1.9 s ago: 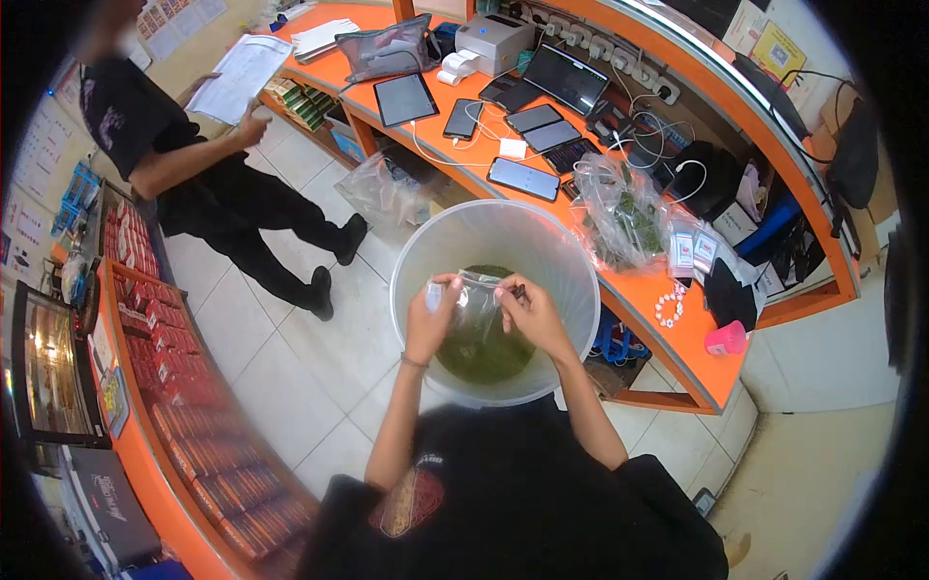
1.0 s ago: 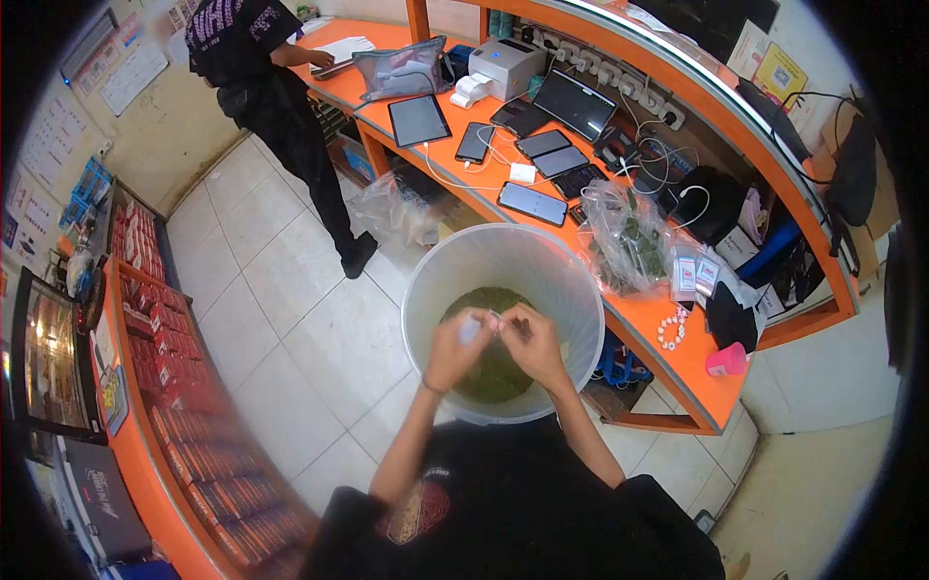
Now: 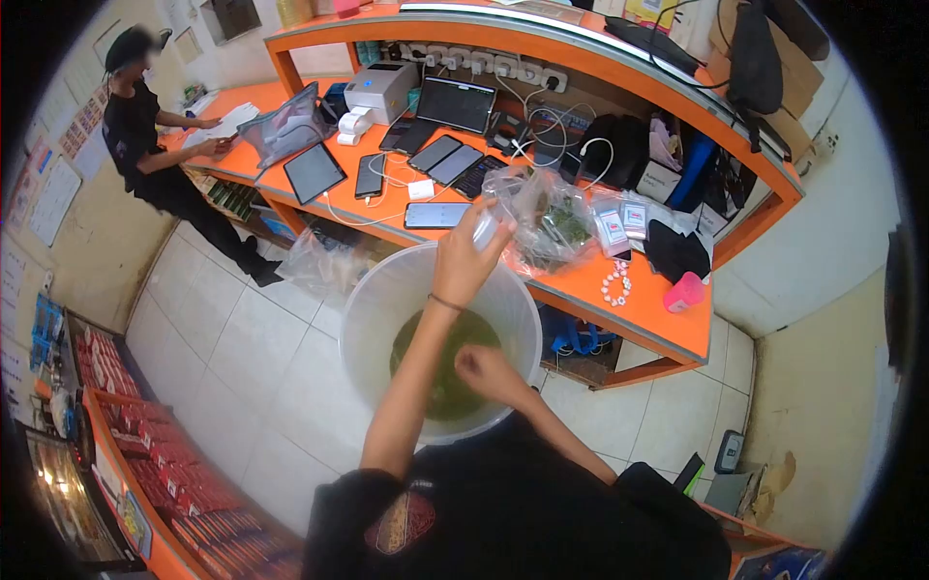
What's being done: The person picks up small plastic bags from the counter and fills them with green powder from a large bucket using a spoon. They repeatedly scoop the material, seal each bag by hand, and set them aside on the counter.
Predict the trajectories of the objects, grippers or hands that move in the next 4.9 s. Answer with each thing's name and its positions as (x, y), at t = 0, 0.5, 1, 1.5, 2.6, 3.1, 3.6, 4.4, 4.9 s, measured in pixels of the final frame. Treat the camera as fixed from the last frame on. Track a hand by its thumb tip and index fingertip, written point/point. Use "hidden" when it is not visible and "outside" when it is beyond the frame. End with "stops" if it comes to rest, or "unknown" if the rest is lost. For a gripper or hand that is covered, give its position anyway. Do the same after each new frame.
long-handled metal spoon: (467, 364) (471, 337) (480, 347) (468, 350) (463, 357) (455, 350) (460, 347) (443, 346) (425, 314)
stack of small plastic bags: (483, 229) (428, 345) (386, 347) (419, 357) (436, 370) (434, 360) (412, 358) (410, 374) (382, 364)
small clear zip bag: hidden hidden (432, 341) (424, 333) (424, 360) (420, 342) (428, 351) (424, 364) (391, 350)
left hand: (509, 223)/(491, 200) (443, 333)/(433, 303) (397, 331)/(385, 319) (436, 348)/(431, 348) (446, 364)/(434, 361) (439, 357)/(426, 356) (424, 356)/(416, 348) (440, 382)/(419, 337) (407, 355)/(376, 327)
right hand: (458, 362)/(462, 359) (453, 335)/(453, 334) (458, 338)/(458, 335) (449, 343)/(453, 340) (446, 354)/(449, 354) (439, 349)/(445, 351) (444, 352)/(442, 336) (433, 361)/(424, 337) (423, 300)/(420, 306)

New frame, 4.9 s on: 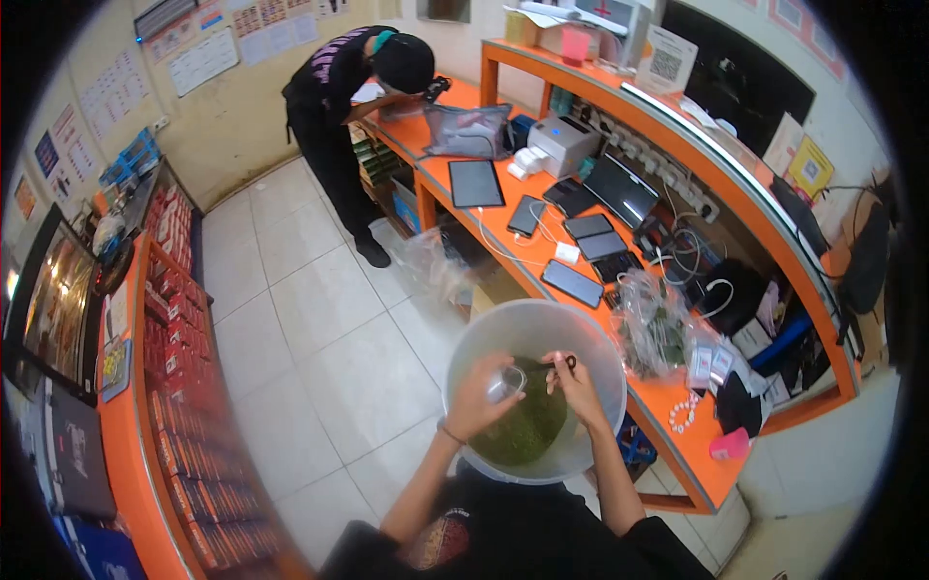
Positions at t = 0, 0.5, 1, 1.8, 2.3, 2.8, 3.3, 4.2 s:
long-handled metal spoon: (549, 365) (534, 379) (521, 391) (574, 386) (581, 382) (544, 383) (551, 383) (564, 384)
stack of small plastic bags: (496, 389) (470, 377) (467, 375) (476, 373) (486, 376) (491, 381) (494, 381) (500, 395)
small clear zip bag: (511, 381) (483, 367) (481, 365) (488, 366) (496, 371) (506, 375) (507, 374) (535, 394)
left hand: (522, 392)/(510, 355) (503, 377)/(475, 341) (501, 373)/(470, 340) (508, 375)/(480, 342) (513, 379)/(490, 342) (519, 390)/(493, 340) (520, 387)/(492, 338) (523, 392)/(518, 388)
right hand: (555, 353)/(546, 356) (471, 379)/(471, 379) (518, 378)/(504, 386) (620, 372)/(603, 370) (628, 375)/(614, 372) (565, 402)/(565, 396) (547, 414)/(547, 409) (549, 396)/(552, 389)

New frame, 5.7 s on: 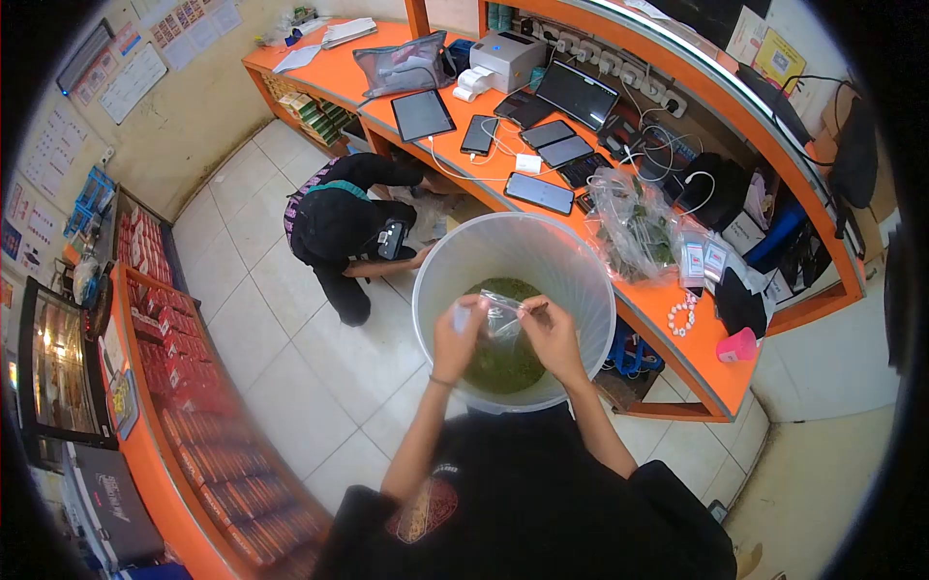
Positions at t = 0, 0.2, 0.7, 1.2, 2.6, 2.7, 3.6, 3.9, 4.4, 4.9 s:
long-handled metal spoon: (534, 312) (534, 321) (542, 328) (546, 338) (558, 324) (552, 325) (537, 332) (532, 331) (537, 335) (536, 323)
stack of small plastic bags: (460, 316) (462, 321) (481, 323) (590, 212) (500, 318) (502, 320) (512, 333) (508, 333) (514, 341) (500, 329)
small clear zip bag: (501, 318) (499, 325) (517, 330) (620, 214) hidden hidden hidden hidden hidden hidden
small clear zip bag: hidden hidden hidden hidden (521, 294) (521, 297) (514, 316) (506, 312) (510, 318) (516, 303)
left hand: (486, 298)/(487, 298) (487, 301)/(487, 300) (507, 311)/(505, 310) (620, 208)/(612, 190) (524, 313)/(516, 311) (529, 318)/(519, 318) (518, 334)/(512, 322) (516, 329)/(506, 323) (524, 338)/(516, 326) (516, 327)/(506, 321)
right hand: (519, 309)/(520, 310) (515, 312)/(517, 311) (526, 323)/(530, 320) (540, 337)/(546, 335) (539, 311)/(544, 311) (533, 317)/(537, 318) (525, 323)/(530, 326) (522, 325)/(528, 326) (526, 326)/(531, 328) (521, 324)/(532, 311)

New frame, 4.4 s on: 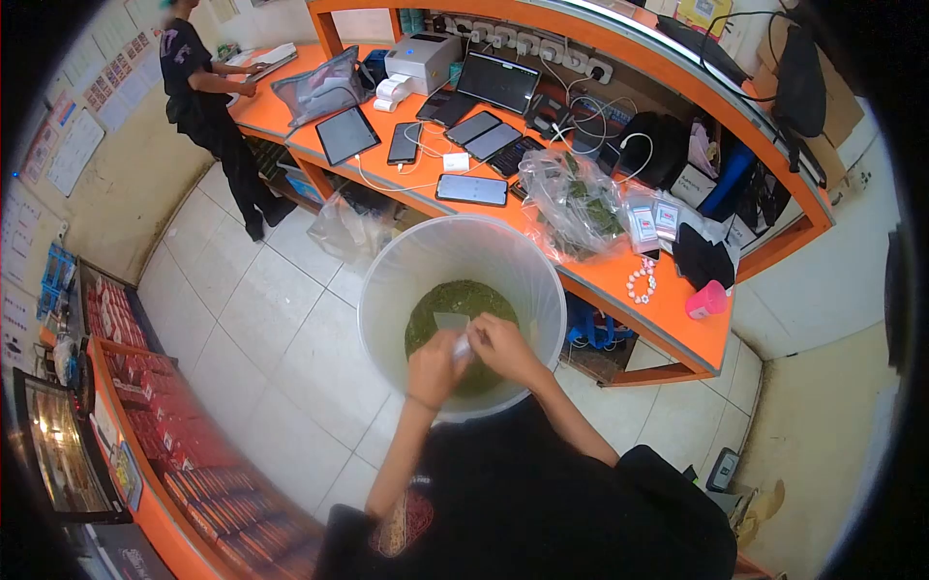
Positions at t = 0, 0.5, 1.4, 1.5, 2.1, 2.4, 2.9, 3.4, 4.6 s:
long-handled metal spoon: (482, 338) (477, 326) (450, 290) (436, 299) (467, 304) (488, 285) (443, 305) (483, 330) (488, 326)
stack of small plastic bags: (460, 348) (443, 340) (382, 334) (376, 334) (369, 334) (384, 327) (399, 327) (427, 327) (416, 340)
small clear zip bag: (451, 326) (454, 310) (394, 314) (387, 313) (373, 315) (392, 314) (411, 315) (441, 313) (453, 332)
left hand: (469, 343)/(459, 333) (458, 334)/(447, 330) (414, 317)/(369, 290) (410, 314)/(358, 289) (396, 312)/(353, 294) (408, 313)/(367, 290) (430, 322)/(376, 284) (449, 320)/(411, 283) (437, 321)/(437, 320)
right hand: (469, 331)/(475, 331) (463, 331)/(471, 315) (441, 268)/(447, 273) (424, 285)/(427, 287) (482, 274)/(476, 284) (538, 258)/(525, 262) (477, 343)/(473, 332) (466, 318)/(469, 314) (461, 321)/(465, 317)

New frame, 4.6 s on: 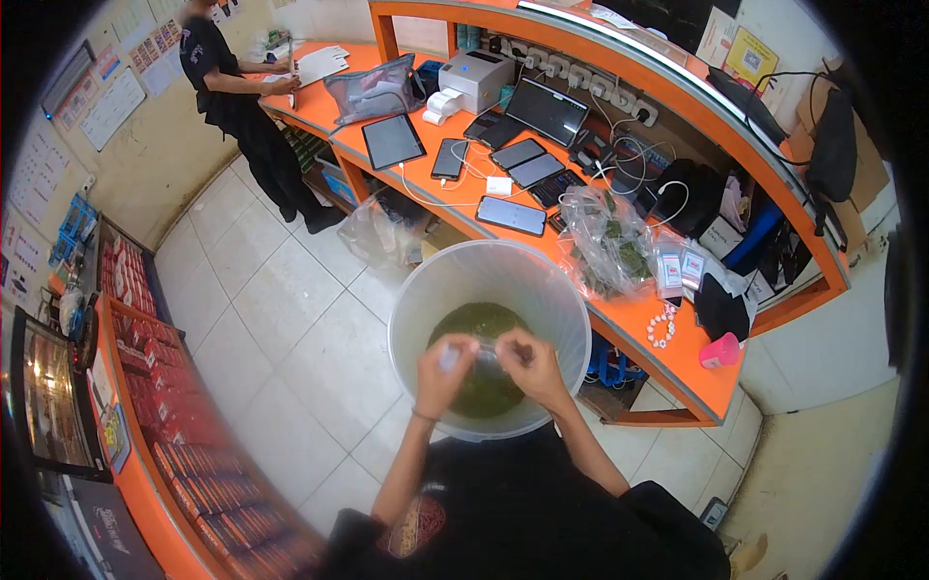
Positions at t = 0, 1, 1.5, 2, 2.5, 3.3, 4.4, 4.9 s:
long-handled metal spoon: (521, 354) (533, 360) hidden hidden hidden hidden (479, 329) (479, 329)
stack of small plastic bags: (449, 358) (511, 295) (483, 356) (471, 345) (479, 328) (492, 319) hidden hidden
left hand: (472, 342)/(472, 342) (537, 297)/(531, 265) (497, 354)/(494, 329) (496, 335)/(477, 309) (497, 331)/(479, 320) (508, 324)/(496, 315) (483, 355)/(485, 333) unknown
right hand: (497, 346)/(501, 343) (518, 351)/(522, 350) (507, 332)/(498, 336) (502, 323)/(504, 321) (508, 319)/(507, 317) (509, 305)/(501, 292) (538, 139)/(543, 130) unknown

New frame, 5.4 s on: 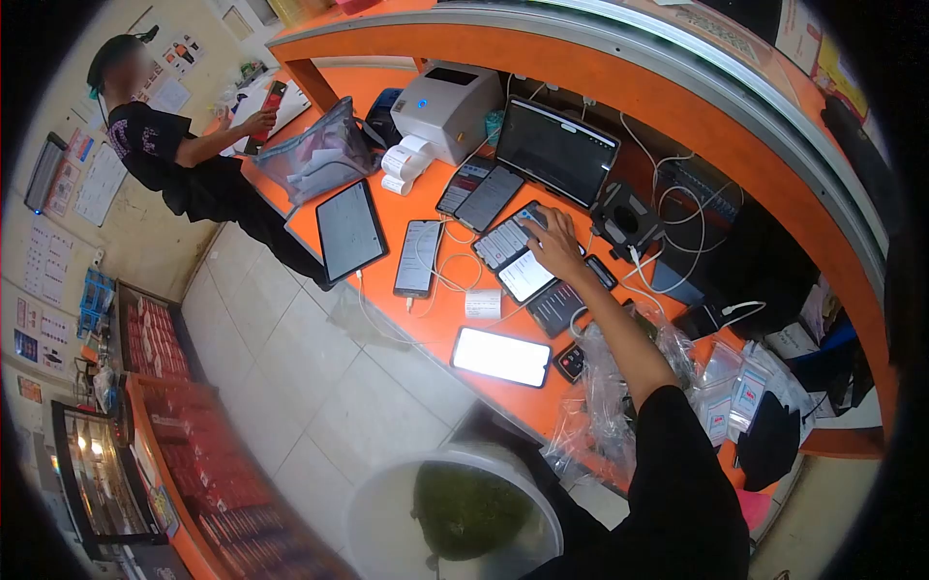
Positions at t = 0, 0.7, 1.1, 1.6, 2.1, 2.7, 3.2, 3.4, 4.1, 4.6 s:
long-handled metal spoon: (433, 558) (449, 565) (466, 538) hidden hidden hidden hidden hidden hidden hidden
stack of small plastic bags: hidden hidden outside outside (438, 578) outside outside outside (432, 579) outside
left hand: outside/(437, 579) outside outside/(426, 576) (442, 577)/(421, 558) (457, 572)/(449, 563) (420, 566)/(412, 558) (458, 578)/(461, 574) (463, 577)/(462, 573) (452, 572)/(445, 573) outside/(450, 578)
right hand: (531, 236)/(522, 217) outside/(450, 574) (475, 577)/(463, 571) outside/(453, 578) (476, 579)/(474, 573) (481, 572)/(485, 569) outside outside/(477, 577) outside/(465, 572) outside/(468, 571)

